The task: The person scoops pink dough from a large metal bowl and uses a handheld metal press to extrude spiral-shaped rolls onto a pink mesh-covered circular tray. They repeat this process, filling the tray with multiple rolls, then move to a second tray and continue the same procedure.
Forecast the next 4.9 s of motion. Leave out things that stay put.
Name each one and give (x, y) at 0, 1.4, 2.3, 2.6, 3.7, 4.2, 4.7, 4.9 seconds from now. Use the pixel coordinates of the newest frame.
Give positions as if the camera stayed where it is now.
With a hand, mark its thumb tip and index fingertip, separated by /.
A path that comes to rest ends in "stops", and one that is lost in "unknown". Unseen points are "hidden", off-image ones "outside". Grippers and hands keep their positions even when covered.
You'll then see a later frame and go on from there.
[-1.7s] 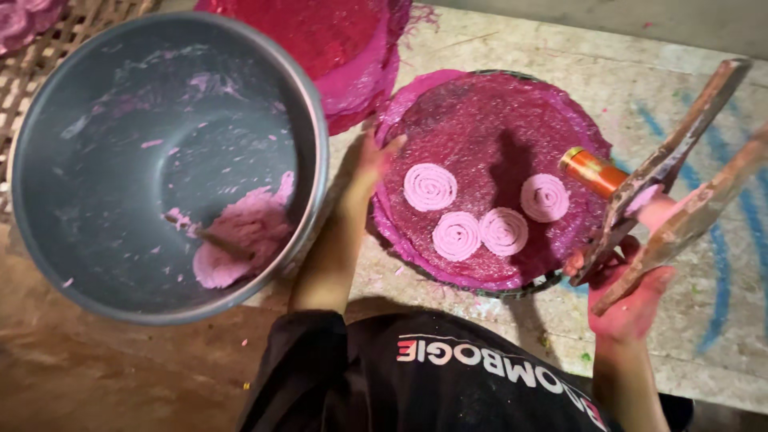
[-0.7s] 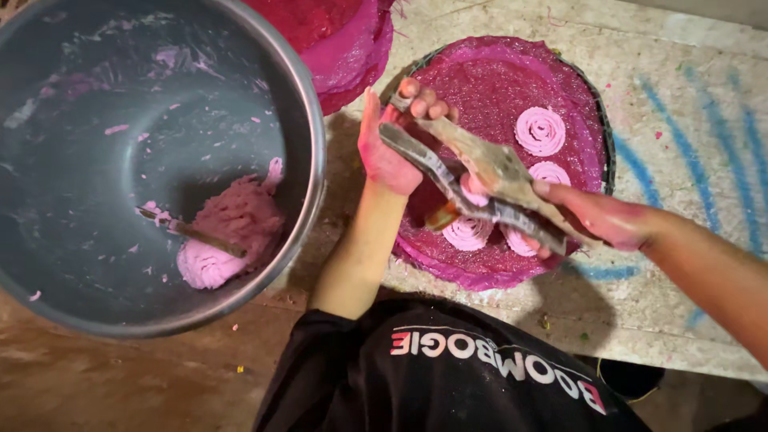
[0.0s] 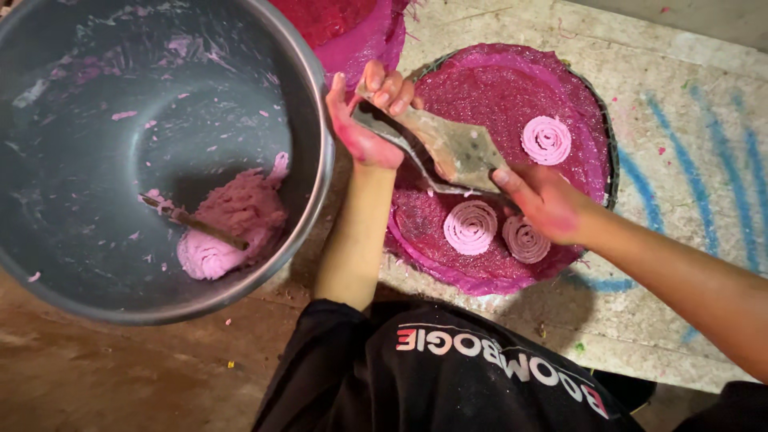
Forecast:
press barrel with flat handles and copper nozzle: (442, 178) (441, 163) (456, 157) (445, 175) (554, 172) (648, 221) (519, 263) (469, 397)
press plunger with wooden handle: (462, 150) (468, 134) (481, 128) (472, 151) (590, 181) (689, 235) (567, 285) (523, 431)
left hand: (338, 77)/(371, 94) (332, 44)/(371, 67) (352, 32)/(389, 55) (328, 64)/(384, 78) (437, 209)/(436, 174) (420, 199)/(427, 184) (489, 289)/(489, 239) outside/(511, 416)
right hand: (500, 173)/(496, 185) (510, 160)/(498, 172) (520, 150)/(507, 148) (512, 172)/(494, 173) (612, 230)/(556, 213) (688, 297)/(616, 256) (576, 337)/(583, 305) outside/(597, 402)

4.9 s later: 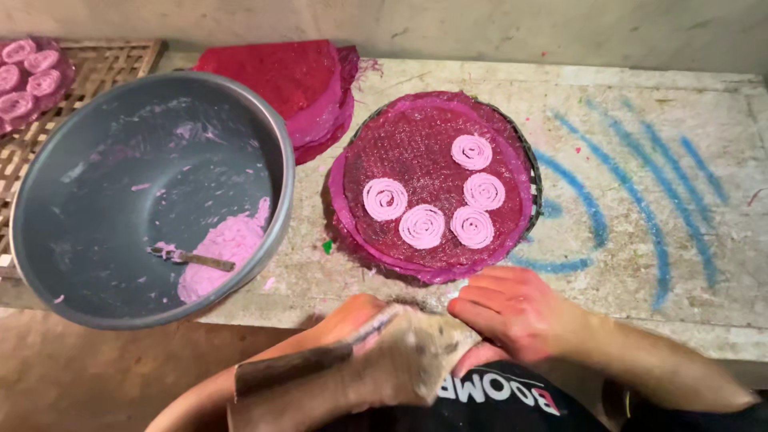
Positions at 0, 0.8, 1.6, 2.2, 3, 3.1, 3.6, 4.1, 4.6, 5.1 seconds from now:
press barrel with flat handles and copper nozzle: (366, 334) (1, 365) (0, 334) outside outside (6, 289) (7, 289) outside outside outside
press plunger with wooden handle: (414, 354) (163, 301) outside outside (32, 221) (35, 205) (44, 204) outside outside (14, 186)
flat dough spatula stick: (194, 258) (194, 258) hidden hidden (125, 207) (80, 233) (16, 267) (19, 249) outside outside
left hand: (409, 379)/(415, 356) outside/(60, 362) (29, 310)/outside outside (33, 292)/outside (48, 279)/(15, 246) (45, 277)/(32, 252) outside outside (15, 251)/outside
right hand: (461, 376)/(453, 304) (95, 278)/(89, 271) (125, 263)/(130, 257) (173, 291)/(174, 284) (96, 227)/(98, 217) (77, 239)/(75, 232) (14, 277)/(3, 265) (46, 249)/(37, 235) (38, 234)/(20, 223) (29, 263)/outside

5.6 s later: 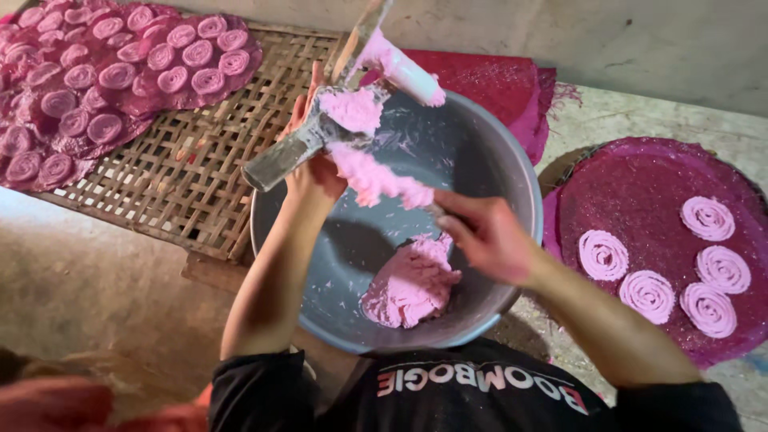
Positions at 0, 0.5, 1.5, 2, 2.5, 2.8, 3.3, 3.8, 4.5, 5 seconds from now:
press barrel with flat handles and copper nozzle: (334, 124) (328, 108) (630, 325) (682, 230) (679, 254) (651, 232) (625, 221) (637, 206) (643, 203) (622, 233)
press plunger with wooden handle: (372, 50) (357, 46) (745, 374) outside (754, 239) (701, 216) (671, 208) (692, 195) (695, 189) (668, 217)
flat dough spatula stick: (408, 192) (424, 227) (464, 214) stops
left hand: (355, 113)/(334, 73) (356, 126)/(326, 87) (667, 346)/(663, 321) (708, 262)/(715, 241) (637, 175)/(662, 151) (584, 148)/(604, 141) (563, 133)/(585, 133) (580, 117)/(599, 116) (584, 112)/(609, 111) (555, 135)/(576, 136)
right hand: (451, 213)/(439, 187) (450, 245)/(439, 220) outside outside/(723, 274) outside/(743, 305) (750, 245)/(704, 280) (721, 242)/(694, 274) (734, 229)/(709, 264) (738, 222)/(713, 258) (717, 247)/(690, 293)

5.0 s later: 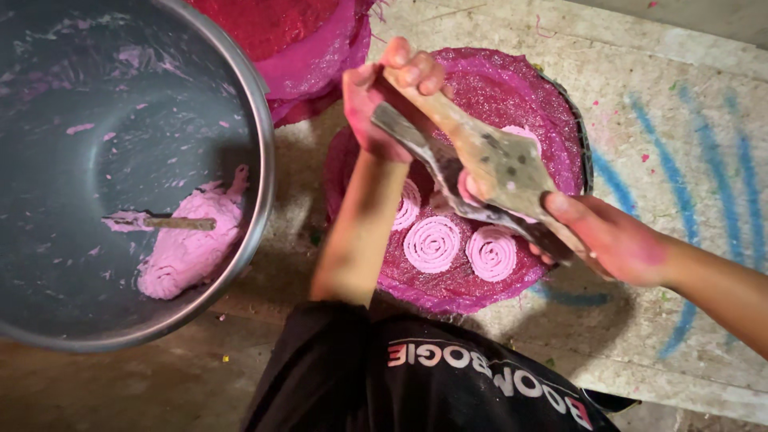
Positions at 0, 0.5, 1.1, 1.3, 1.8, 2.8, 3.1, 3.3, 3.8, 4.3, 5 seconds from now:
press barrel with flat handles and copper nozzle: (458, 190) (497, 152) (443, 190) (489, 201) (514, 132) (570, 107) (630, 153) (657, 178) (719, 214) (697, 198) (610, 198)
press plunger with wooden handle: (504, 168) (551, 132) (489, 165) (540, 181) (562, 113) (622, 102) (691, 166) (718, 202) outside (763, 230) (666, 216)
round tray covered in pink mesh: (458, 180) (458, 180) (458, 180) (458, 180) (458, 180) (458, 180) (458, 180) (458, 180) (469, 167) (462, 185) (467, 185)
left hand: (370, 65)/(392, 68) (420, 18)/(447, 22) (342, 54)/(369, 60) (403, 72)/(427, 78) outside (461, 130)/(462, 114) (447, 161)/(460, 150) (444, 170)/(460, 153) (356, 105)/(353, 90) (342, 207)/(353, 195) (367, 242)/(349, 216)
right hand: (554, 196)/(532, 241) (591, 168)/(566, 200) (539, 193)/(515, 234) (587, 208)/(565, 252) (598, 155)/(567, 174) (654, 155)/(601, 169) (712, 229)/(633, 215) (727, 268)/(644, 219) (764, 317)/(679, 257) (754, 292)/(665, 236) (678, 292)/(601, 237)

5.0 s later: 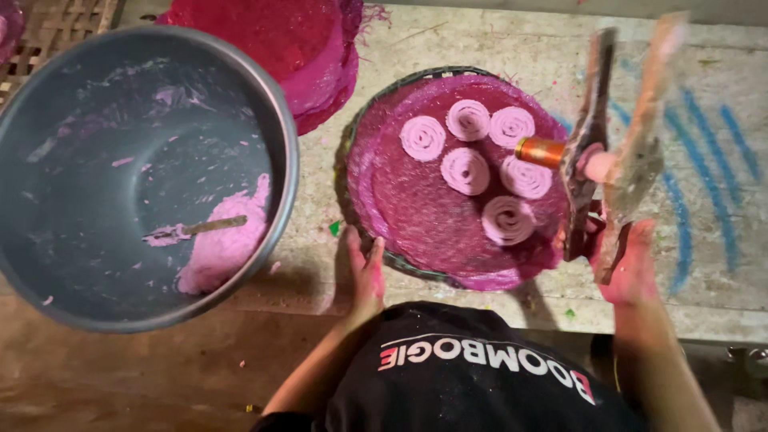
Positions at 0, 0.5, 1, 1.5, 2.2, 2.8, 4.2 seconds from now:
press barrel with flat handles and copper nozzle: (582, 162) (433, 221) (421, 195) (425, 195) (434, 192) (419, 214) (450, 178)
press plunger with wooden handle: (632, 168) (465, 192) (442, 174) (454, 172) (461, 167) (441, 187) (474, 158)
round tray covered in pink mesh: (460, 178) (444, 180) stops
left hand: (376, 238)/(357, 217) (332, 126)/(366, 117) (313, 120)/(341, 133) (307, 119)/(342, 133) (311, 108)/(351, 120) (294, 124)/(335, 136) (343, 82)/(379, 98)
right hand: (654, 229)/(584, 201) (503, 205)/(485, 242) (474, 183)/(478, 198) (484, 183)/(494, 201) (493, 178)/(499, 201) (482, 196)/(494, 236) (509, 172)/(515, 196)

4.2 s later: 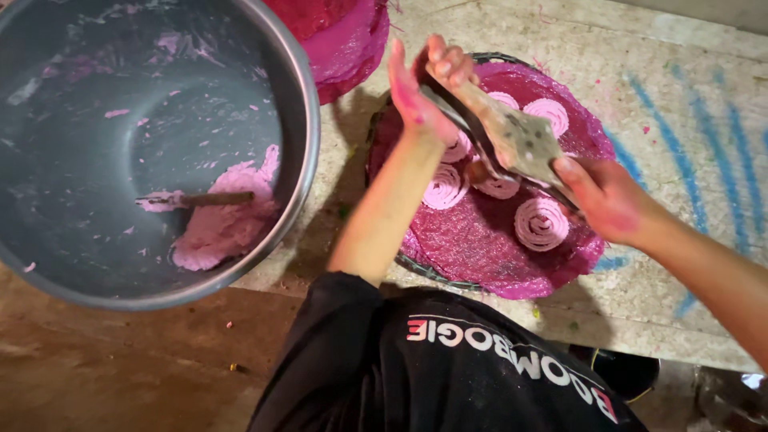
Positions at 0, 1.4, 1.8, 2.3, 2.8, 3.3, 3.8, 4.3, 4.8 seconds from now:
press barrel with flat handles and copper nozzle: (492, 162) (590, 167) (540, 180) (493, 196) (483, 201) (484, 197) (510, 197) (496, 234) (553, 209)
press plunger with wooden handle: (523, 144) (632, 175) (583, 172) (521, 180) (507, 185) (512, 179) (542, 180) (530, 222) (587, 198)
left hand: (391, 40)/(429, 63) (420, 180)/(434, 171) (449, 137)/(467, 105) (420, 94)/(444, 121) (404, 98)/(428, 125) (401, 88)/(427, 117) (434, 92)/(456, 119) (426, 128)/(448, 155) (494, 103)/(505, 128)
right hand: (559, 164)/(557, 190) (652, 227)/(581, 206) (616, 218)/(568, 245) (554, 199)/(550, 227) (543, 206)/(537, 222) (548, 203)/(540, 209) (578, 203)/(573, 220) (568, 242)/(560, 258) (622, 222)/(615, 222)

